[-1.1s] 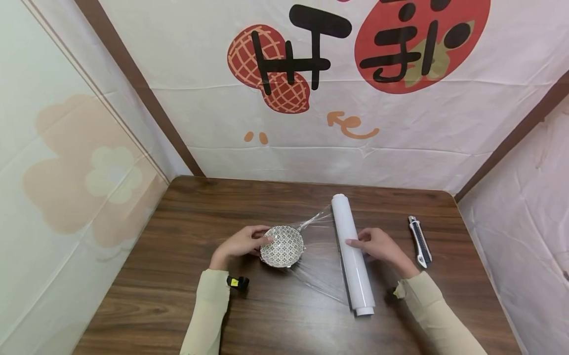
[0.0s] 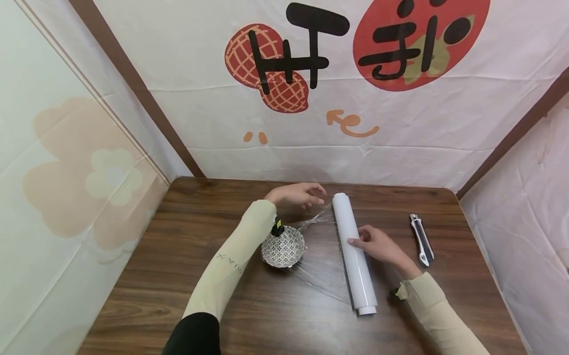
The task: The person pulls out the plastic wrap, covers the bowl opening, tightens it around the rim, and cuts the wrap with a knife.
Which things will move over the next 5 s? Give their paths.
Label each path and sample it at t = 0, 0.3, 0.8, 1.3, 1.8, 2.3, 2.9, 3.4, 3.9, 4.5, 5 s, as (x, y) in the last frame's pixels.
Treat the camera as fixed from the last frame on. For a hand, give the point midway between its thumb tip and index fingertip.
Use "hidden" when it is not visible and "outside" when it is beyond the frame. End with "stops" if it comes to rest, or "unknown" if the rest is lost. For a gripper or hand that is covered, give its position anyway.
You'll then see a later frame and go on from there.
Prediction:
black and white utility knife: (421, 240) (421, 240) (421, 240) (420, 237) (411, 236) (370, 228) (351, 213) (347, 208) (344, 207) stops
left hand: (312, 198) (322, 200) (329, 205) (326, 206) (326, 207) (325, 204) stops
right hand: (342, 236) (342, 236) (350, 232) (408, 237) (395, 240) (355, 232) (343, 220) (339, 215) (336, 213) (333, 212) (331, 213)

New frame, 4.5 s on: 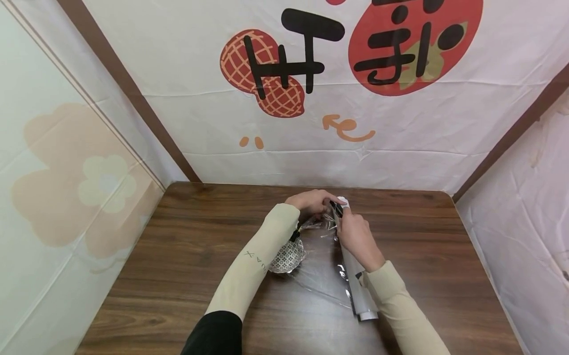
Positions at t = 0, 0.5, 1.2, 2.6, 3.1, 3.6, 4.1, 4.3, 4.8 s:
white roll of plastic wrap: (354, 257) (355, 256) (357, 256) (353, 255) (351, 257) (354, 256) (360, 259) (361, 259) (366, 258)
black and white utility knife: (339, 212) (338, 214) (339, 220) (357, 265) (363, 300) (373, 329) (383, 334) (403, 313) (412, 270)
left hand: (322, 205) (323, 205) (325, 206) (323, 205) (322, 204) (323, 204) (330, 203) (330, 203) (330, 196)
right hand: (330, 217) (328, 217) (333, 227) (346, 271) (356, 310) (361, 345) (375, 337) (387, 314) (403, 276)

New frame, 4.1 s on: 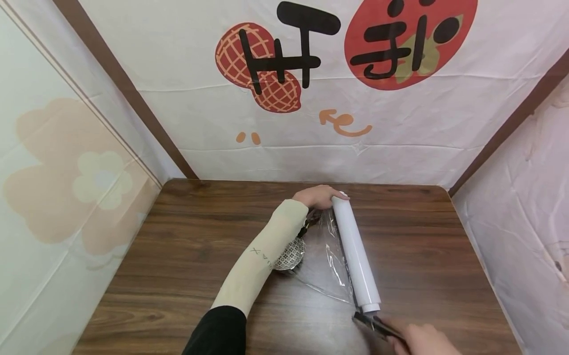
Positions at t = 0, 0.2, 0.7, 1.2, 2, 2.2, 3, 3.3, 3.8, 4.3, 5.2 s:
patterned bowl: (286, 251) (286, 251) (286, 251) (286, 251) (286, 251) (281, 248) (287, 246) (288, 247) (293, 249) (296, 249) (304, 251)
white roll of plastic wrap: (356, 251) (357, 251) (360, 249) (392, 247) stops
black and white utility knife: (380, 326) (399, 306) (408, 264) (412, 246) (416, 239) (417, 238) (422, 239) (422, 240) stops
clear sheet of plastic wrap: (318, 255) (318, 255) (317, 253) (313, 250) (313, 250) (313, 250) (299, 231) (298, 230) (301, 230) (303, 230) (306, 232)
left hand: (327, 199) (327, 198) (327, 192) (310, 203) (266, 226) (263, 231) (260, 239) (261, 241) (265, 245) (268, 248) (280, 246)
right hand: (372, 330) (384, 308) (399, 270) (401, 251) (408, 243) (409, 243) (412, 240) (412, 239) (417, 244) (416, 245) (326, 252)

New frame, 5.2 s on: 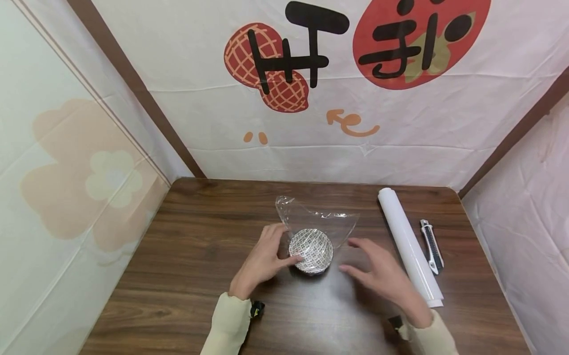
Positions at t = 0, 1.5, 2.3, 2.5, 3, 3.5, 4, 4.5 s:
patterned bowl: (310, 250) (311, 245) (313, 243) (313, 240) stops
left hand: (286, 245) (296, 240) (295, 241) (294, 241) (294, 236) stops
right hand: (333, 252) (308, 244) (311, 244) (311, 242) stops

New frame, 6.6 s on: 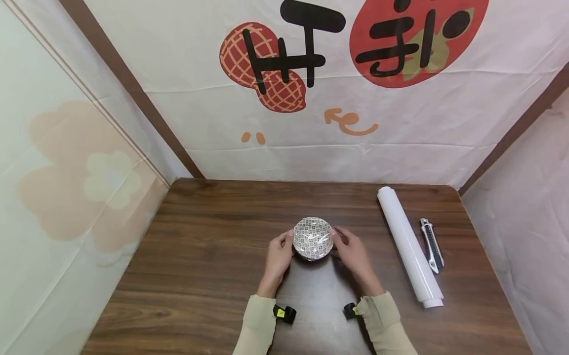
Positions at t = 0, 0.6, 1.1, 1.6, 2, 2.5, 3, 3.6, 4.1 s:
patterned bowl: (313, 239) (313, 241) (315, 244) (317, 248) (316, 247) (326, 241) (321, 248) stops
clear sheet of plastic wrap: (313, 238) (313, 240) (315, 244) (317, 247) (316, 246) (326, 240) (321, 247) stops
left hand: (283, 231) (286, 236) (289, 225) (297, 229) (294, 225) (287, 233) (291, 236) stops
right hand: (320, 230) (318, 235) (319, 233) (314, 229) (318, 230) (333, 231) (327, 230) (327, 236) (326, 236)

